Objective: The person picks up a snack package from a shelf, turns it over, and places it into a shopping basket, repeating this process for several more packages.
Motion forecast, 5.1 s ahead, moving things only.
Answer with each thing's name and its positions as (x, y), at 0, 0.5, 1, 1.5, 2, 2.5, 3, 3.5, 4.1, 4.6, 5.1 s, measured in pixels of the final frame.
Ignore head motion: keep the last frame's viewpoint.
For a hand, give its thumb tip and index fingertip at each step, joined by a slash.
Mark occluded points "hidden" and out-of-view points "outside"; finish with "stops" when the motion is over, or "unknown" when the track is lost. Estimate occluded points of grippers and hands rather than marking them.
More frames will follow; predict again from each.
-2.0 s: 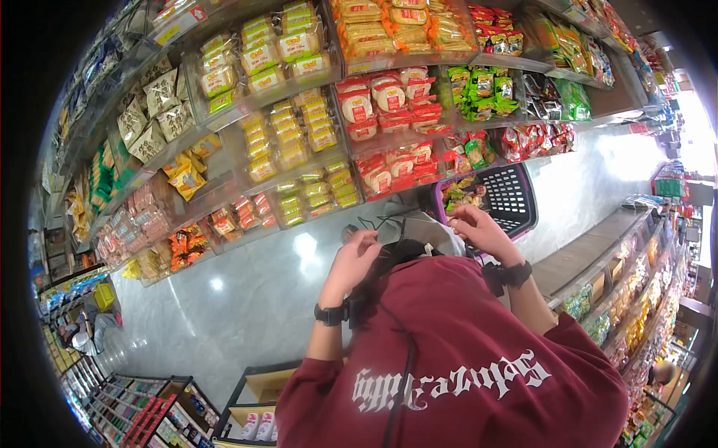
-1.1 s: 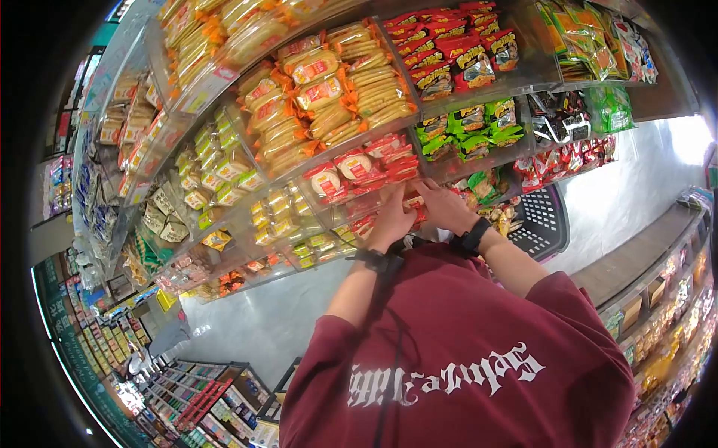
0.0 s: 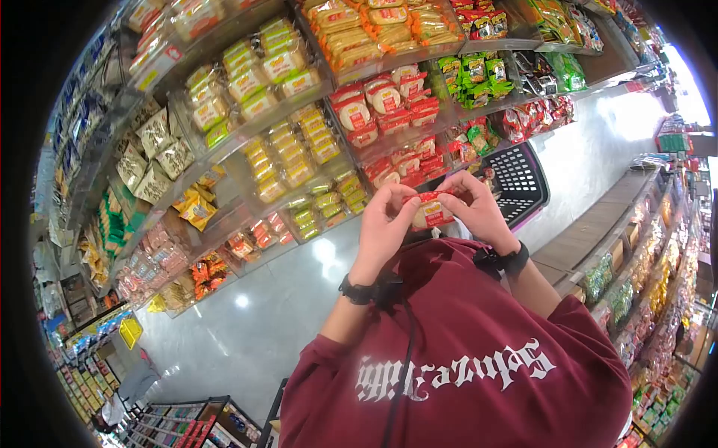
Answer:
red and white rice cracker packet: (430, 212) (449, 240) (521, 215) (552, 213) hidden hidden hidden hidden hidden hidden hidden
red and white rice cracker packet: hidden hidden hidden hidden hidden hidden hidden hidden (415, 129) (443, 133) (416, 244)
left hand: (416, 200)/(412, 194) (443, 251)/(440, 236) (510, 218)/(509, 207) (549, 214)/(543, 206) (558, 232)/(551, 224) (439, 231)/(438, 224) (383, 233)/(386, 228) (403, 145)/(396, 139) (411, 121)/(392, 116) (425, 137)/(411, 118) (419, 252)/(415, 237)
right hand: (443, 198)/(444, 190) (468, 226)/(468, 214) (529, 240)/(532, 223) (560, 228)/(557, 215) (559, 233)/(561, 218) (504, 241)/(503, 227) (470, 237)/(468, 226) (452, 148)/(446, 142) (423, 132)/(419, 129) (461, 130)/(452, 118) (430, 240)/(418, 224)

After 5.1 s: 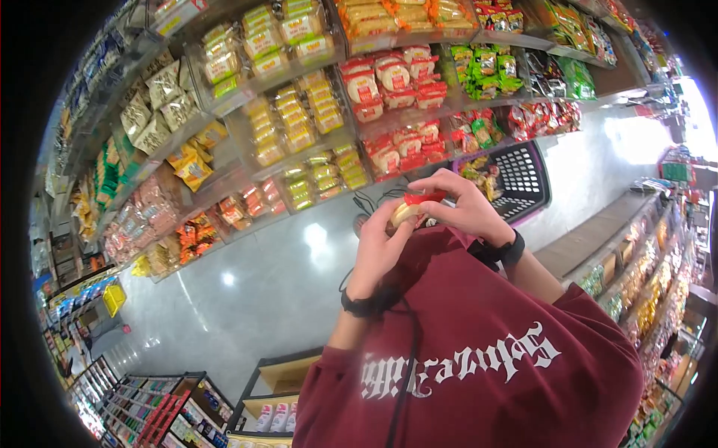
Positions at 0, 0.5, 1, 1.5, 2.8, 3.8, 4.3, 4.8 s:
red and white rice cracker packet: (411, 209) (427, 224) (516, 210) (557, 215) hidden hidden hidden hidden
red and white rice cracker packet: hidden hidden hidden hidden hidden (442, 99) (442, 109) (456, 119)
left hand: (414, 218)/(410, 203) (413, 238)/(414, 223) (501, 236)/(518, 226) (555, 217)/(545, 205) (424, 226)/(422, 217) (443, 103)/(427, 89) (444, 108)/(438, 103) (451, 127)/(444, 108)
right hand: (426, 206)/(416, 187) (454, 221)/(452, 212) (537, 215)/(529, 201) (567, 219)/(563, 221) (490, 220)/(485, 216) (461, 106)/(451, 97) (448, 119)/(444, 111) (485, 128)/(475, 121)

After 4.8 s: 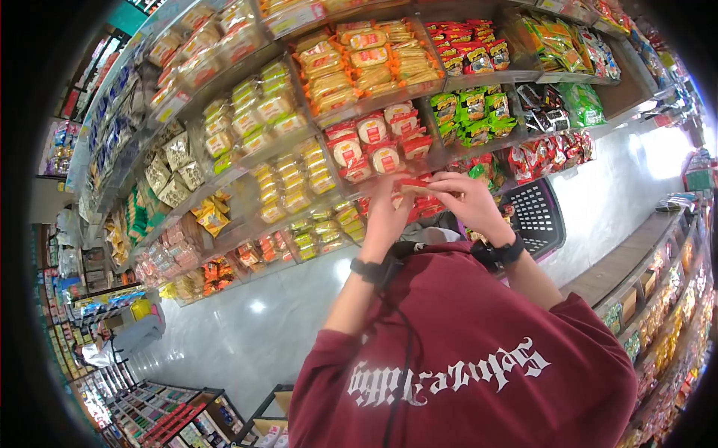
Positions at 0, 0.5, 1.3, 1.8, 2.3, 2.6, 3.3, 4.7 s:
red and white rice cracker packet: (414, 188) (421, 294) (549, 280) (569, 271) hidden hidden hidden hidden
red and white rice cracker packet: (385, 159) (385, 159) (385, 159) (385, 159) (385, 159) (385, 159) (385, 159) (408, 194)
left hand: (412, 196)/(405, 176) (411, 286)/(413, 274) (546, 290)/(543, 268) (558, 292)/(557, 272) (537, 294)/(536, 285) (468, 292)/(467, 281) (396, 259)/(391, 245) (397, 214)/(390, 192)
right hand: (441, 196)/(432, 189) (441, 285)/(436, 281) (554, 297)/(556, 271) (579, 283)/(575, 275) (552, 273)/(547, 268) (502, 271)/(497, 265) (425, 243)/(423, 237) (412, 195)/(406, 184)

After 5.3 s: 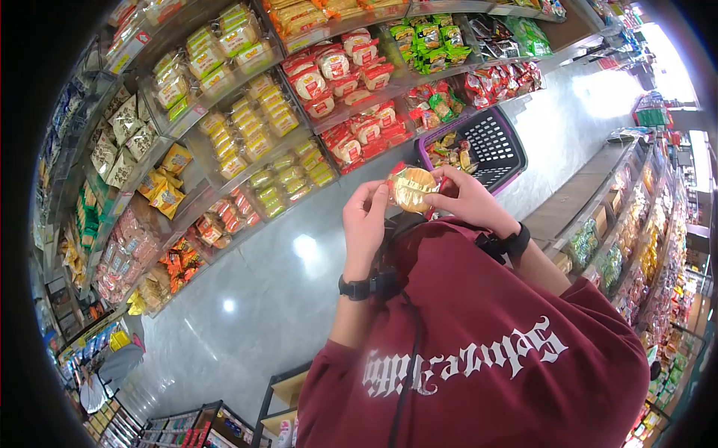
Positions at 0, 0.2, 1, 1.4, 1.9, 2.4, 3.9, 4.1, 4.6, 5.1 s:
red and white rice cracker packet: (413, 189) (426, 183) (515, 164) (519, 159) hidden hidden hidden hidden hidden hidden
red and white rice cracker packet: hidden hidden hidden hidden hidden hidden (371, 86) (382, 83) (397, 90) (425, 216)
left hand: (382, 187)/(388, 185) (399, 183)/(402, 181) (525, 159)/(522, 160) (533, 161)/(520, 153) (505, 162)/(499, 160) (395, 180)/(397, 177) (373, 91)/(366, 96) (372, 85)/(363, 85) (392, 98)/(384, 95) (398, 209)/(402, 214)
right hand: (429, 201)/(430, 185) (448, 190)/(453, 176) (541, 178)/(542, 167) (545, 171)/(542, 166) (526, 169)/(522, 164) (465, 183)/(461, 175) (386, 94)/(379, 90) (387, 83)/(380, 78) (416, 80)/(411, 80) (430, 219)/(423, 200)

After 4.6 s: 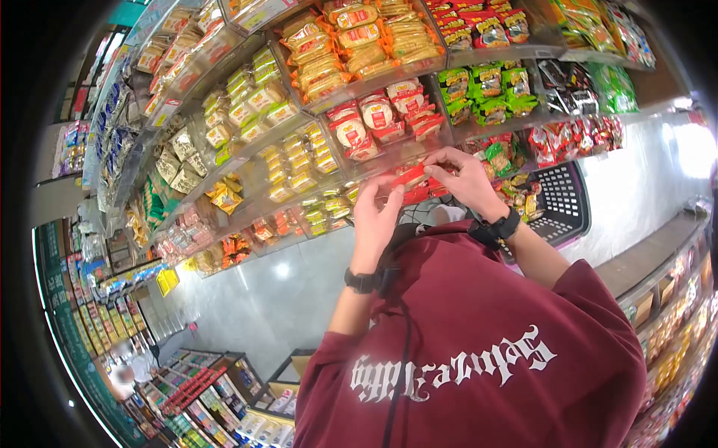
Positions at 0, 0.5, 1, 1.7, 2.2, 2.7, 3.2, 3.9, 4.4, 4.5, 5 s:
red and white rice cracker packet: (408, 179) (399, 311) (414, 323) (550, 304) (587, 292) (587, 275) hidden hidden hidden hidden hidden
left hand: (400, 189)/(396, 181) (373, 303)/(378, 306) (387, 310)/(394, 310) (536, 296)/(535, 292) (579, 295)/(575, 282) (567, 292)/(563, 281) (493, 300)/(496, 294) (332, 306)/(336, 298) (344, 226)/(349, 223) (359, 196)/(362, 193) (410, 107)/(393, 99)
right hand: (430, 170)/(429, 165) (404, 314)/(408, 293) (429, 335)/(432, 320) (563, 304)/(565, 287) (596, 304)/(596, 285) (590, 291)/(588, 275) (542, 292)/(533, 287) (428, 293)/(426, 284) (423, 170)/(422, 167) (430, 139)/(427, 135) (422, 99)/(422, 90)

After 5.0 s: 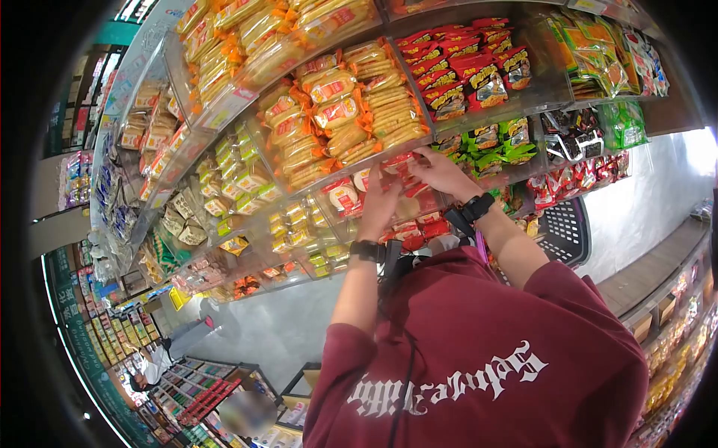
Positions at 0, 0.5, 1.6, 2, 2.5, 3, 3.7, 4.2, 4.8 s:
red and white rice cracker packet: (401, 168) (396, 203) (384, 392) (420, 394) (515, 362) (566, 348) hidden hidden hidden
left hand: (397, 179)/(382, 164) (385, 223)/(380, 209) (367, 392)/(364, 379) (410, 395)/(411, 382) (509, 378)/(508, 368) (563, 364)/(565, 345) (552, 358)/(554, 336) (503, 371)/(503, 356) (395, 375)/(395, 361)
right hand: (410, 168)/(412, 151) (413, 207)/(411, 200) (390, 380)/(393, 375) (434, 397)/(439, 388) (524, 359)/(527, 345) (572, 349)/(567, 338) (570, 335)/(565, 329) (530, 341)/(528, 336) (416, 373)/(415, 366)

